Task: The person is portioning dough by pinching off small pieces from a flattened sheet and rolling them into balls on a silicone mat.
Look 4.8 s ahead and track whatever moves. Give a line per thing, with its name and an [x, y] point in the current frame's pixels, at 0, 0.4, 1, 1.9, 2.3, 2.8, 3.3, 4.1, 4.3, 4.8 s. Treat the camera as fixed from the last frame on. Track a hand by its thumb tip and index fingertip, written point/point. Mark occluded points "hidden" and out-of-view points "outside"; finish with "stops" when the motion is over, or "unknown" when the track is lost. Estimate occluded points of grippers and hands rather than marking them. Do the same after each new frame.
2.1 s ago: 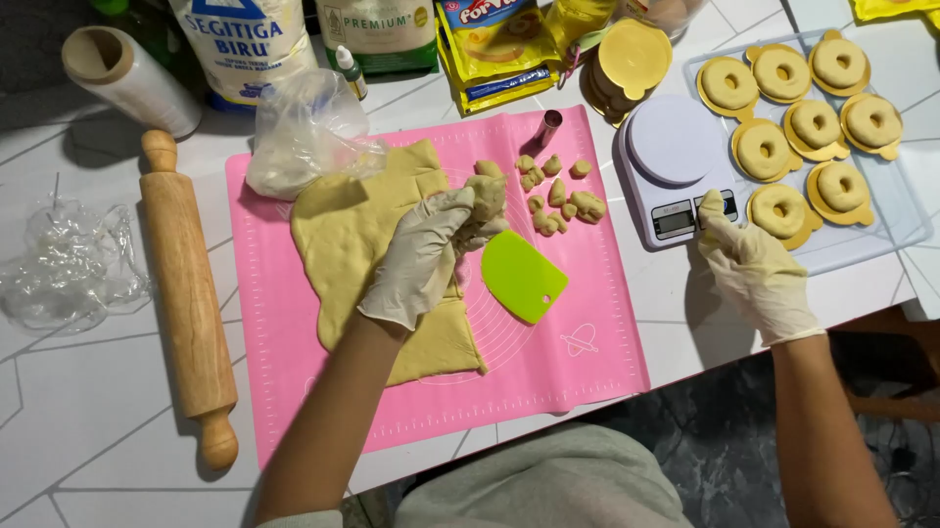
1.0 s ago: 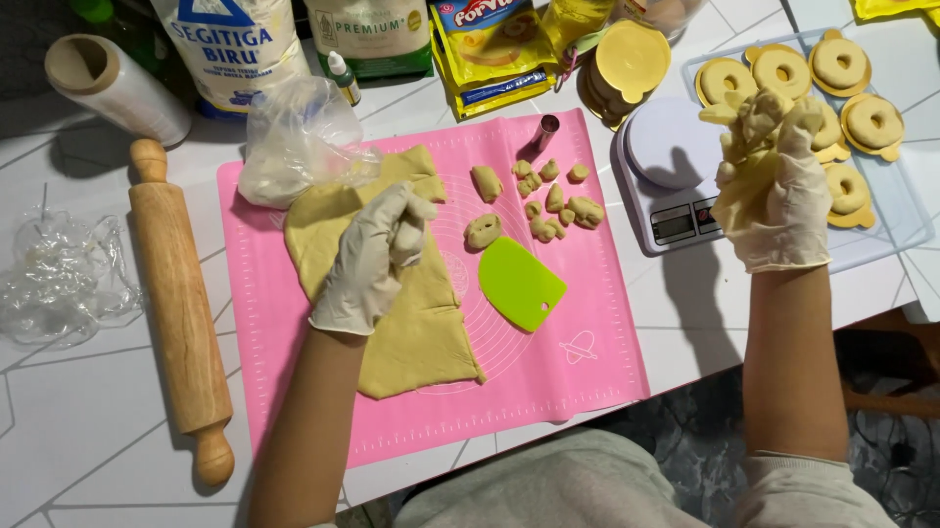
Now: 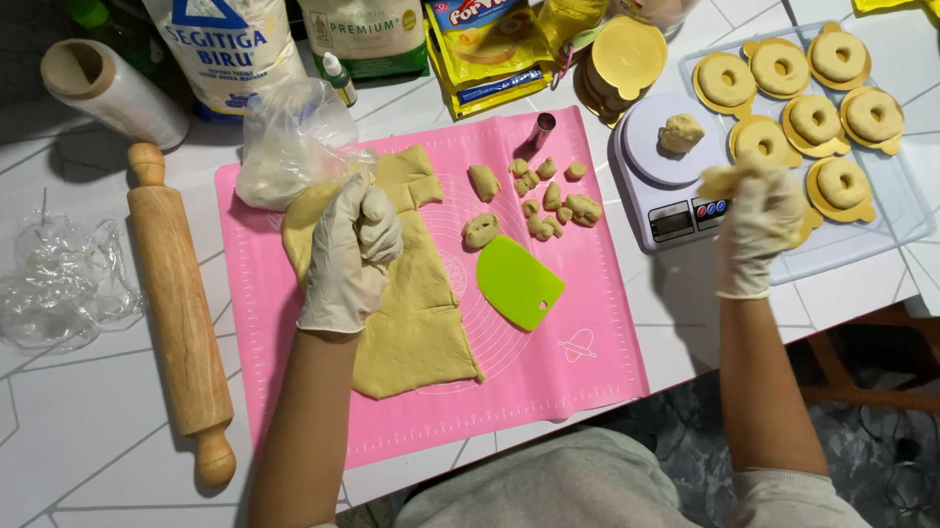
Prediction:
medium dough piece: [479, 230] [480, 231] [477, 218] [494, 208] stops
small dough piece: hidden hidden hidden hidden hidden [628, 158] [662, 160] stops
left hand: [368, 178]/[375, 213] [365, 183]/[360, 218] [364, 179]/[360, 213] [358, 180]/[361, 209] [362, 179]/[362, 210] [360, 179]/[361, 208] [355, 181]/[358, 208] [355, 181]/[353, 208] [355, 183]/[351, 210] [348, 179]/[352, 207]
right hand: [750, 168]/[737, 166] [475, 268]/[465, 236] [486, 231]/[487, 226] [551, 249]/[543, 201] [534, 243]/[539, 220] [625, 174]/[630, 176] [561, 242]/[564, 241] [542, 249]/[547, 227] [549, 244]/[547, 225] [584, 193]/[567, 182]

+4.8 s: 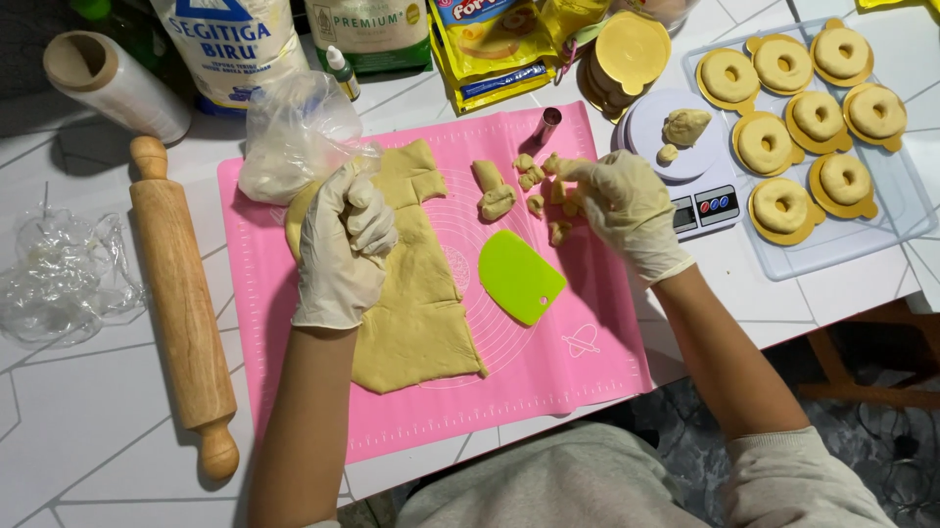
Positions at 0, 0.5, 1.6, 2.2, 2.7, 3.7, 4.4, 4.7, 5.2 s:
small dough piece: hidden [568, 212] [685, 160] stops
right hand: [589, 186]/[572, 175] [578, 216]/[586, 200] [570, 282]/[569, 241] [561, 232]/[567, 229] [595, 200]/[596, 188] [588, 194]/[583, 189] [558, 250]/[553, 232] [568, 240]/[558, 226] [565, 238]/[560, 222]

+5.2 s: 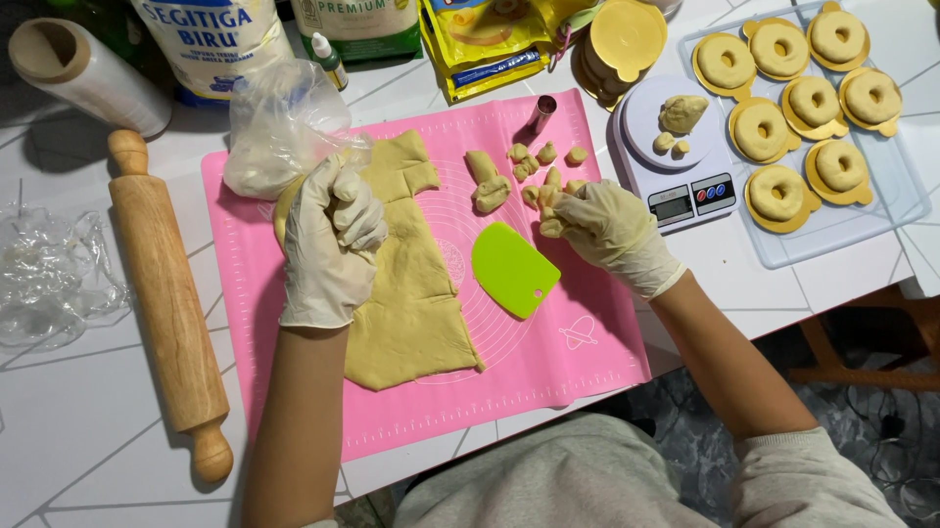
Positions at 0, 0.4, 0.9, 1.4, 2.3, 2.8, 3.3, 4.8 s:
green dough scraper: [514, 270] [514, 270] [501, 272] [482, 230] [530, 225] [567, 229] stops
small dough piece: [549, 205] [499, 231] [456, 237] [455, 240] [433, 217] [484, 222] stops
tiny dough wedge: hidden hidden hidden hidden [477, 257] [477, 257] [479, 239] [683, 138]
left hand: [340, 164]/[344, 196] [524, 243]/[513, 210] [462, 249]/[447, 240] [459, 251]/[450, 233] [434, 221]/[421, 216] [470, 225]/[455, 221] [452, 209]/[439, 186] [425, 189]/[434, 206]
right hand: [560, 230]/[554, 214] [523, 229]/[506, 222] [520, 294]/[541, 264] [511, 258]/[501, 203] [564, 226]/[558, 213] [568, 228]/[579, 207] [491, 264]/[506, 255] [701, 136]/[712, 123]

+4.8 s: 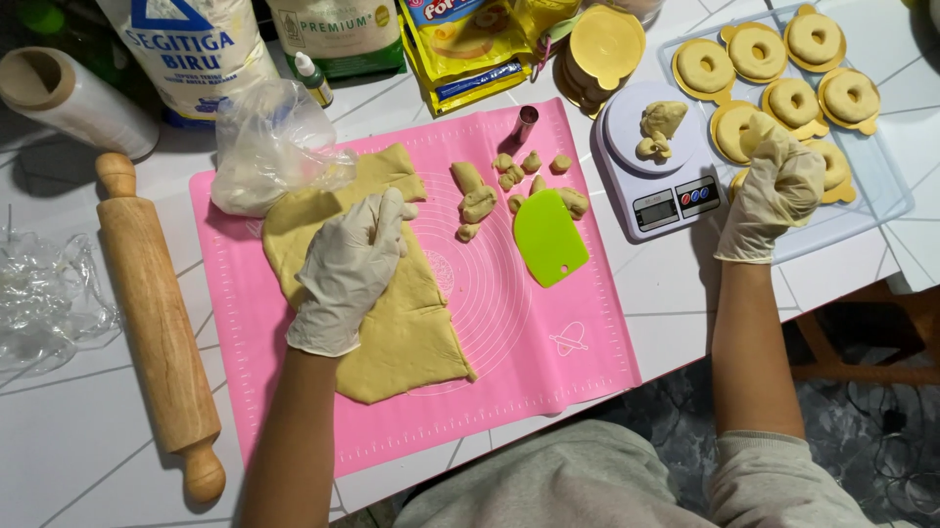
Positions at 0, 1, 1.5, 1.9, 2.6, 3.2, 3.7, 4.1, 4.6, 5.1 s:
large dough lump: [662, 119] [662, 119] [662, 119] [662, 119] [662, 119] [662, 119] [662, 119] [656, 116] [669, 107] [464, 194]
small dough piece: [661, 154] [663, 151] [689, 147] [543, 180] [486, 257] [491, 246] [494, 239] stops
small dough piece: [466, 232] [466, 232] [466, 232] [466, 232] [466, 232] [490, 226] [500, 205] [500, 205] [500, 205] hidden
left hand: [404, 202]/[414, 217] [406, 194]/[398, 228] [405, 194]/[393, 227] [407, 196]/[400, 227] [406, 202]/[401, 229] [408, 207]/[400, 233] [399, 211]/[400, 228] [398, 211]/[395, 236] [400, 209]/[387, 241] [454, 209]/[460, 177]
right hand: [679, 140]/[688, 127] [642, 155]/[678, 136] [671, 143]/[700, 133] [542, 191]/[541, 182] [498, 273]/[491, 265] [477, 261]/[491, 240] [656, 136]/[677, 86] [634, 151]/[643, 127] [663, 106]/[661, 120] [466, 205]/[431, 176]

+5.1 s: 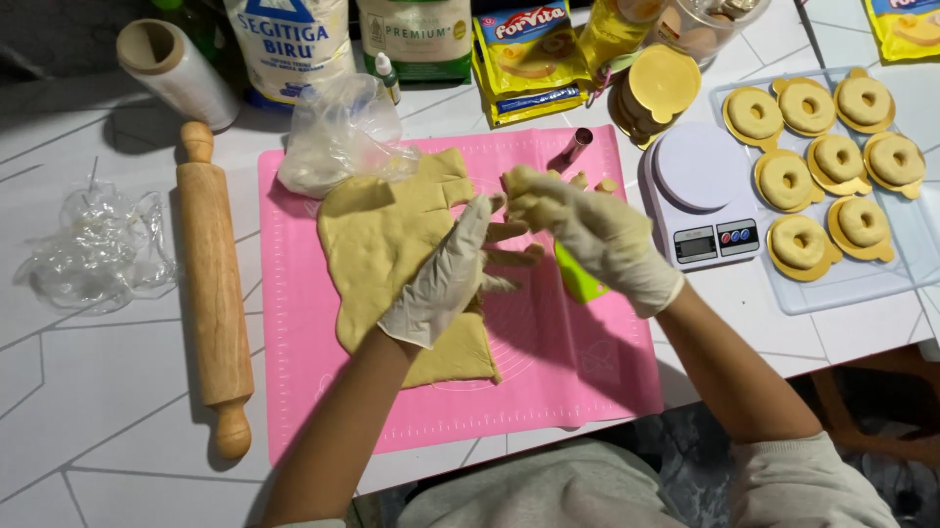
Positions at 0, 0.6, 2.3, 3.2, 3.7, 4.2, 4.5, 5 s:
large dough lump: [526, 198] [368, 242] [318, 248] [329, 236] [397, 211] [445, 186] [464, 164] [409, 157]
clear plastic bag of flour: [341, 135] [323, 142] [337, 149] [325, 135] [337, 126] stops
left hand: [524, 207]/[524, 182] [312, 227]/[363, 227] [268, 224]/[346, 204] [300, 224]/[337, 201] [373, 213]/[394, 213] [421, 173]/[454, 180] [429, 150]/[460, 166] [393, 161]/[412, 149]
right hand: [536, 205]/[504, 175] [354, 147]/[345, 156] [358, 149]/[363, 150] [344, 122]/[344, 122] [381, 177]/[385, 192] [481, 203]/[447, 165] [470, 177]/[456, 140] [413, 125]/[415, 145]

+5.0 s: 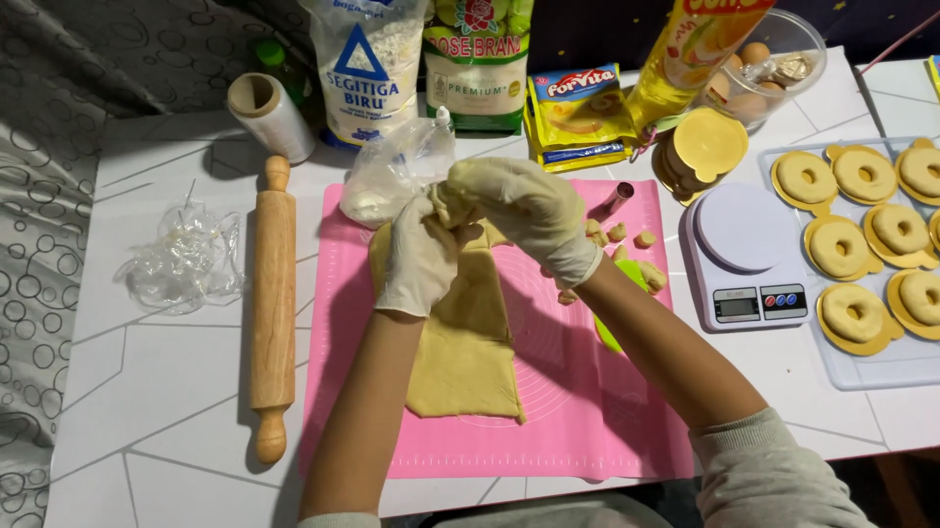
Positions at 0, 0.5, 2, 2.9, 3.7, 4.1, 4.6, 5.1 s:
large dough lump: [454, 204] [377, 249] [346, 233] [355, 237] [520, 256] [526, 246] [531, 248] [520, 167]
clear plastic bag of flour: [395, 173] [379, 176] [362, 183] [369, 174] [396, 174] stops
left hand: [440, 204]/[458, 195] [358, 247]/[371, 241] [314, 234]/[329, 222] [339, 236]/[353, 223] [510, 260]/[511, 235] [514, 247]/[517, 234] [503, 240]/[521, 246] [507, 166]/[523, 166]
right hand: [460, 179]/[460, 197] [392, 157]/[403, 161] [357, 213]/[383, 202] [392, 154]/[399, 161] [517, 248]/[532, 247] [552, 241]/[540, 228] [527, 245]/[526, 222] [529, 150]/[514, 144]

